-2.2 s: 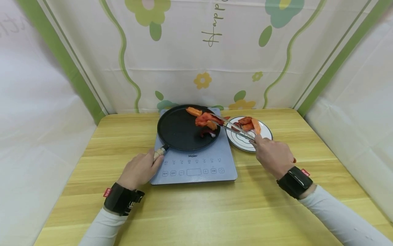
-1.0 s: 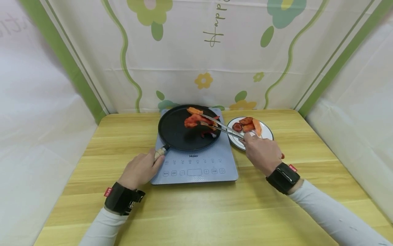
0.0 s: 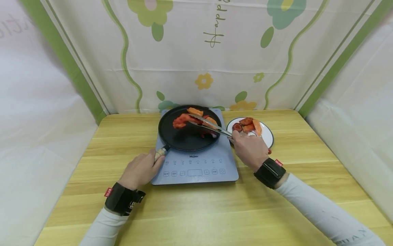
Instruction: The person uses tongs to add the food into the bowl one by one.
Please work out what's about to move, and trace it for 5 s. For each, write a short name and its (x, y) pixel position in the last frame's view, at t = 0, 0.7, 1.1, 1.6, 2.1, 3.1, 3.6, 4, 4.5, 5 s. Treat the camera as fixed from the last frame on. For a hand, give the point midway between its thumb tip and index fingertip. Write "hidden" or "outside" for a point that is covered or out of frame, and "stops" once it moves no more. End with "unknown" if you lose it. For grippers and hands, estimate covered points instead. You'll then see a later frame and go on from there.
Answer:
metal tongs with red handles: (219, 130) (214, 128) (211, 127) (208, 125) (204, 124) (201, 122) (200, 120) (201, 119) (204, 119) (210, 122)
long red bacon strip: (185, 120) (179, 120) (177, 119) (174, 119) stops
right hand: (235, 141) (229, 137) (227, 135) (224, 133) (220, 131) (215, 128) (215, 125) (214, 124) (219, 123) (223, 128)

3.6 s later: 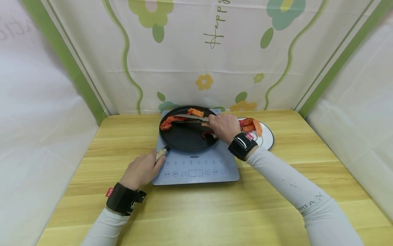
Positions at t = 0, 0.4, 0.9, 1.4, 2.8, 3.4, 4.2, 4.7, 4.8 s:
metal tongs with red handles: (201, 120) (201, 119) (205, 119) (211, 122) (229, 126) (239, 129) (256, 134) (264, 135) (265, 136)
right hand: (215, 126) (214, 124) (219, 124) (223, 128) (243, 136) (254, 141) (270, 149) (278, 154) (279, 155)

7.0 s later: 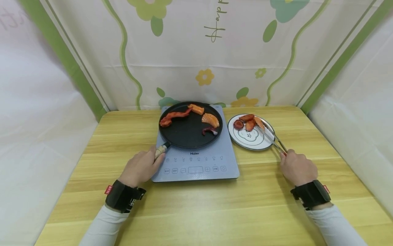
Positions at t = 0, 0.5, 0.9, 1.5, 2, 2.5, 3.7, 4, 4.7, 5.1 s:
metal tongs with red handles: (275, 140) (274, 139) (273, 139) (273, 140) (274, 140) (273, 138) (272, 137) (271, 137) (266, 136) (263, 136)
orange salmon slice: (259, 123) (259, 122) (258, 122) (259, 122) (259, 122) (257, 120) (255, 117) (253, 118) (249, 117) (245, 116)
right hand: (287, 160) (285, 159) (284, 159) (284, 159) (284, 159) (284, 159) (283, 156) (282, 156) (279, 157) (277, 156)

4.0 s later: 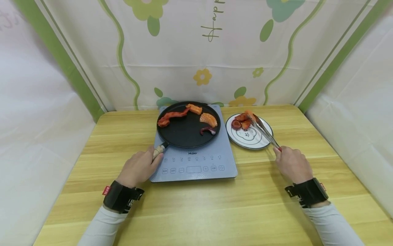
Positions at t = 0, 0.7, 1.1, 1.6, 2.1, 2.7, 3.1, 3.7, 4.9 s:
metal tongs with red handles: (268, 136) (264, 135) (261, 135) (257, 135) (254, 135) (251, 136) (249, 136) (245, 137) (235, 139)
orange salmon slice: (251, 117) (247, 116) (243, 116) (239, 115) (235, 116) (232, 116) (228, 116) (224, 117) (212, 120)
right hand: (280, 155) (277, 156) (275, 155) (271, 155) (268, 155) (266, 156) (265, 157) (261, 158) (252, 158)

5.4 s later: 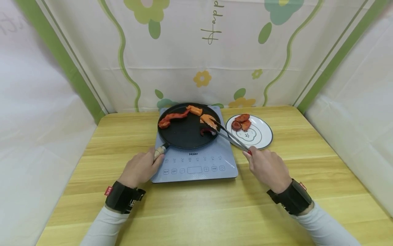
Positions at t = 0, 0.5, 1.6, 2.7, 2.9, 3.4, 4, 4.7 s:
metal tongs with red handles: (232, 138) (230, 136) (227, 135) (223, 132) (221, 132) (218, 128) (217, 127) (219, 130)
orange salmon slice: (208, 122) (206, 122) (202, 124) (197, 126) (196, 125) (193, 124) stops
right hand: (250, 157) (249, 154) (247, 149) (243, 143) (241, 141) (234, 137) (233, 134) (234, 138)

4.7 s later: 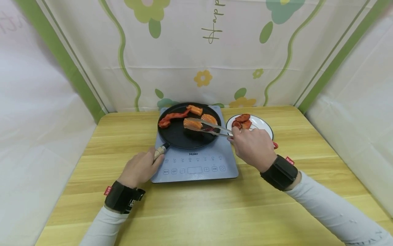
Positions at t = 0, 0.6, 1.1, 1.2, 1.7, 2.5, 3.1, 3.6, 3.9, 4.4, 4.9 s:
metal tongs with red handles: (220, 131) (224, 135) (228, 138) (229, 139) (237, 140) (245, 140) (251, 139) (253, 139) (255, 137) stops
right hand: (235, 138) (241, 144) (246, 150) (247, 152) (253, 150) (260, 158) (265, 157) (268, 158) (270, 156) (269, 152) (269, 150)

